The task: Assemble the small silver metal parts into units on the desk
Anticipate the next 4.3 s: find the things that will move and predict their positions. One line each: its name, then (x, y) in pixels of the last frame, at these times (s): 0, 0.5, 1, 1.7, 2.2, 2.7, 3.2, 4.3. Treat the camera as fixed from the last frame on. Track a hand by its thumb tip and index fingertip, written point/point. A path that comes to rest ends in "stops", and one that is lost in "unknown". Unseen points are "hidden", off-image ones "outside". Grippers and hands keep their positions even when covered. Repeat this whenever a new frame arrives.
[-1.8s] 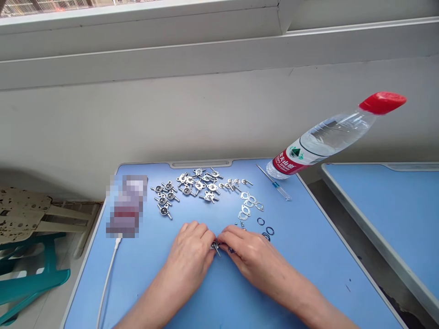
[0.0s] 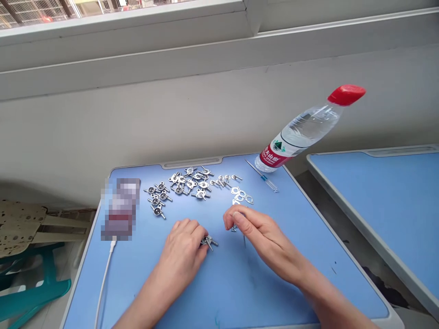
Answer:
small clear-handled screwdriver: (244, 237) (222, 234) (221, 235) (220, 231) (220, 233) (219, 232) (217, 239) (220, 236)
right hand: (233, 213)/(231, 233) (222, 224)/(222, 239) (220, 228)/(221, 243) (220, 230)/(210, 232) (227, 234)/(209, 228) (229, 231)/(206, 227) (223, 239)/(204, 231) (224, 236)/(203, 224)

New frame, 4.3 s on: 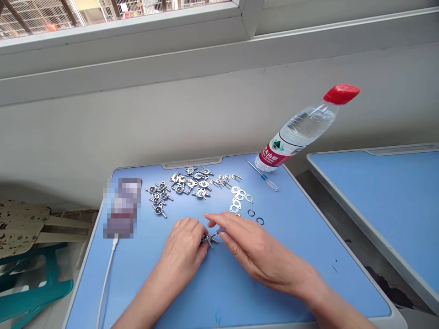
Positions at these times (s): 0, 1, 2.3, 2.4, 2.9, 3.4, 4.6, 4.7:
small clear-handled screwdriver: (219, 232) (215, 239) (220, 214) (227, 211) (234, 212) (251, 208) (236, 220) (235, 221)
tiny silver screw: hidden hidden hidden hidden hidden (236, 211) (229, 216) (225, 216)
left hand: (201, 239)/(206, 242) (201, 238)/(203, 245) (197, 242)/(205, 232) (199, 238)/(206, 228) (211, 238)/(214, 235) stops
right hand: (224, 233)/(203, 221) (218, 238)/(207, 239) (227, 214)/(216, 212) (234, 210)/(224, 205) (240, 211)/(230, 209) (250, 208)/(235, 204) (238, 216)/(233, 223) (233, 217)/(228, 223)

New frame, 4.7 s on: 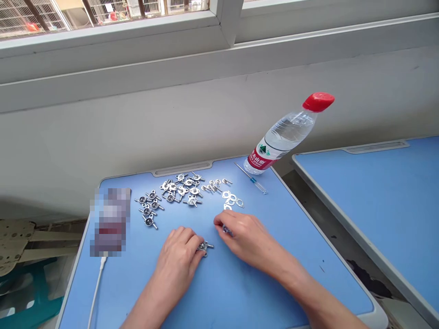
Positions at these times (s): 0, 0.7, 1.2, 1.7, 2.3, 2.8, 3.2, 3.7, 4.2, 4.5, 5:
small clear-handled screwdriver: (226, 229) hidden hidden (217, 238) (230, 230) (216, 235) (216, 235) (206, 243) stops
tiny silver screw: (216, 225) (205, 239) (203, 245) (203, 245) hidden hidden hidden hidden hidden hidden hidden
right hand: (224, 225)/(219, 232) (210, 236)/(207, 243) (210, 241)/(210, 248) (209, 243)/(207, 250) (219, 219)/(213, 229) (214, 230)/(212, 241) (212, 233)/(210, 244) (209, 238)/(201, 248) (210, 240)/(197, 236) (213, 242)/(194, 243) (214, 242)/(197, 240)

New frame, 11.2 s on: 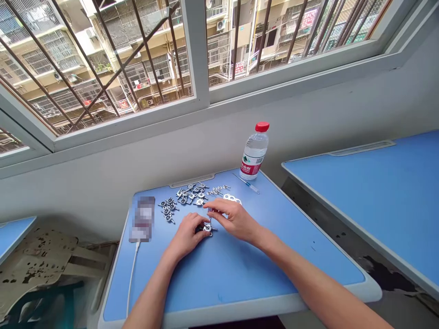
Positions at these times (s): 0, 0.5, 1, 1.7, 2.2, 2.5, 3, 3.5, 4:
right hand: (210, 211)/(202, 211) (209, 212)/(204, 213) (210, 213)/(201, 212) (211, 210)/(206, 216) (210, 209)/(208, 216) (208, 211)/(204, 215) (211, 211)/(203, 214) (211, 212)/(208, 217) (211, 213)/(209, 220)

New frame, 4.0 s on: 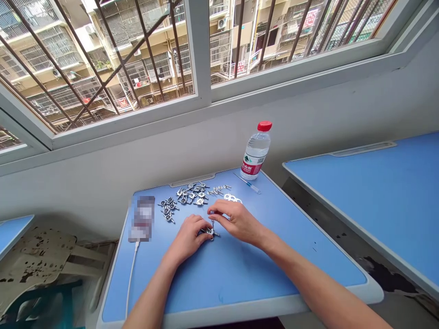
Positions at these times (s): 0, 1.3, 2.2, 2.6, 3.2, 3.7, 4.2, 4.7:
right hand: (212, 213)/(211, 220) (207, 220)/(197, 222) (206, 219)/(200, 220) (208, 219)/(197, 221) (207, 216)/(203, 223) (207, 219)/(198, 214) (208, 216)/(198, 212) (207, 220)/(194, 219)

